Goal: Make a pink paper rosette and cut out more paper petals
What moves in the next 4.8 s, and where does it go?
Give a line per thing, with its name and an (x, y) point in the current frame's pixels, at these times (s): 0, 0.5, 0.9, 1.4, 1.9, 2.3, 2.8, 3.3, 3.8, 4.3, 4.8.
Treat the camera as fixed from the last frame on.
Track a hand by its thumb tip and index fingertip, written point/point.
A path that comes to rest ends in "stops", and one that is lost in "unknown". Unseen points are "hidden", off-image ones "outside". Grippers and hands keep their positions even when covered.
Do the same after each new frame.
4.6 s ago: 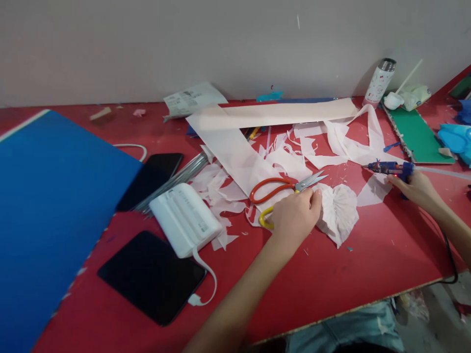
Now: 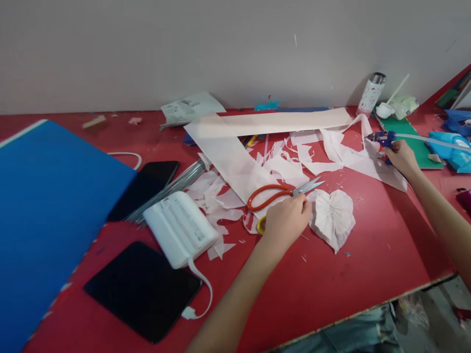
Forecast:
pink paper rosette: (333, 217) (333, 217) (333, 217) (332, 217) (331, 217) (331, 218) (331, 222) (325, 217) (325, 211) (315, 154) (285, 112)
left hand: (304, 202)/(303, 208) (304, 202)/(303, 208) (303, 203)/(301, 203) (307, 202)/(311, 194) (316, 190)/(326, 191) (318, 192)/(321, 197) (319, 196)/(320, 199) (315, 195)/(317, 197) (305, 199)/(303, 205) (292, 154)/(290, 157) (267, 113)/(261, 112)
right hand: (384, 149)/(390, 148) (385, 151)/(394, 147) (363, 193)/(364, 195) (348, 193)/(344, 195) (354, 217)/(353, 209) (353, 229)/(353, 219) (353, 201)/(342, 199) (340, 196)/(342, 199) (336, 189)/(339, 191) (322, 132)/(326, 134) (290, 94)/(290, 94)

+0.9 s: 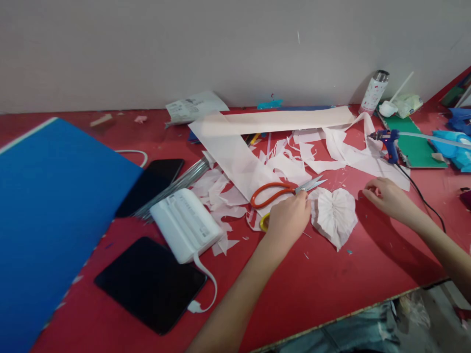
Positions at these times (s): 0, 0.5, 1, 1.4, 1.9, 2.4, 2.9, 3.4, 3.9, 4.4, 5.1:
pink paper rosette: (335, 216) (334, 215) (333, 215) (333, 216) (333, 219) (327, 215) (328, 209) (317, 152) (288, 110) (278, 114) (278, 114)
red and yellow scissors: (284, 193) (284, 193) (284, 193) (284, 193) (284, 193) (284, 193) (284, 193) (284, 193) (284, 193) (284, 193) (278, 205)
long pink paper strip: (235, 160) (235, 160) (235, 160) (235, 160) (235, 160) (235, 160) (235, 160) (235, 160) (235, 160) (235, 160) (214, 152)
left hand: (306, 201)/(303, 201) (309, 199)/(313, 192) (318, 188)/(328, 189) (320, 190)/(323, 195) (322, 194)/(322, 197) (317, 192)/(319, 195) (308, 196)/(306, 203) (295, 152)/(293, 154) (270, 111)/(264, 109) (245, 122)/(245, 109) (252, 162)/(256, 168)
right hand: (365, 191)/(366, 194) (350, 192)/(346, 193) (356, 215)/(355, 207) (355, 227)/(355, 217) (355, 199)/(344, 197) (343, 194)/(344, 197) (339, 187)/(341, 189) (324, 130)/(328, 132) (293, 92)/(293, 92) (301, 110)/(294, 112) (276, 196)/(277, 194)

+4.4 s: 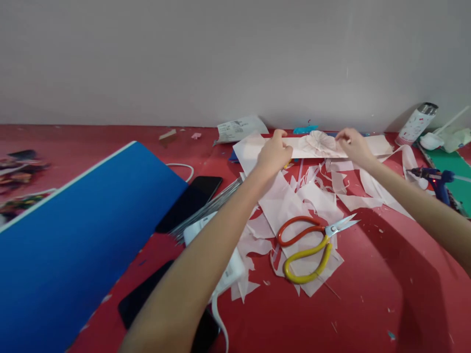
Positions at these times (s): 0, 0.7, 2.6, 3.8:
red and yellow scissors: (314, 241) (310, 239) (256, 208) (262, 210)
long pink paper strip: (280, 201) (264, 181) (372, 242) (360, 226)
left hand: (288, 150)/(289, 137) (295, 198)/(295, 202) (272, 217)/(267, 227) (270, 215)/(271, 213)
right hand: (343, 141)/(336, 143) (310, 233)/(309, 230) unknown

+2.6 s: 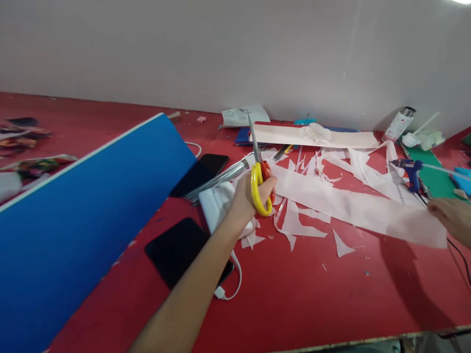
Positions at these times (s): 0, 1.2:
long pink paper strip: (353, 208) (345, 198)
left hand: (276, 181)/(271, 188) (274, 181)/(275, 179)

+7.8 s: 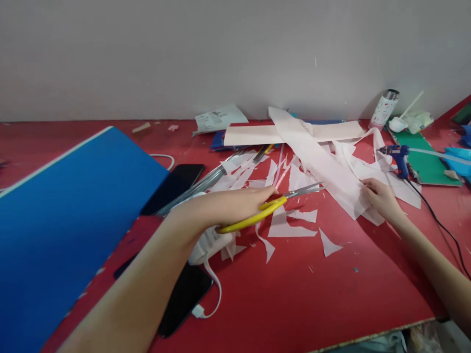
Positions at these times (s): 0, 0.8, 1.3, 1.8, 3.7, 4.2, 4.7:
red and yellow scissors: (272, 204) (295, 193) (287, 176) (279, 158) hidden (318, 185) (350, 256)
long pink paper strip: (320, 162) (327, 158) (325, 158) (334, 149) hidden (371, 180) (375, 232)
left hand: (272, 207)/(276, 203) (295, 201)/(299, 196) unknown
right hand: (363, 189)/(359, 188) (364, 183)/(364, 184) (370, 180)/(370, 176) (391, 190)/(373, 178) unknown

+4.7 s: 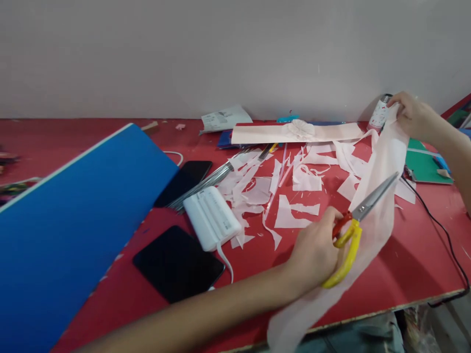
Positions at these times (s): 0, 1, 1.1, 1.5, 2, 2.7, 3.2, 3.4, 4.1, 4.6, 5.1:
red and yellow scissors: (351, 229) (297, 179) (292, 179) (284, 181) (284, 181) (284, 181) (284, 181) (284, 181) (288, 179) (284, 168) (278, 203)
long pink paper strip: (372, 221) (335, 222) (333, 222) (333, 225) (330, 226) (338, 241) (329, 237) (327, 235) (334, 246) (332, 240) (336, 235)
left hand: (347, 243)/(342, 230) (297, 184)/(288, 178) (293, 180)/(286, 177) (348, 191)/(352, 174) (347, 195)/(344, 193) (340, 263)/(325, 271) (325, 195)/(316, 204) (319, 180)/(314, 193) (290, 183)/(281, 182) (281, 176)/(274, 171) (276, 212)/(292, 197)

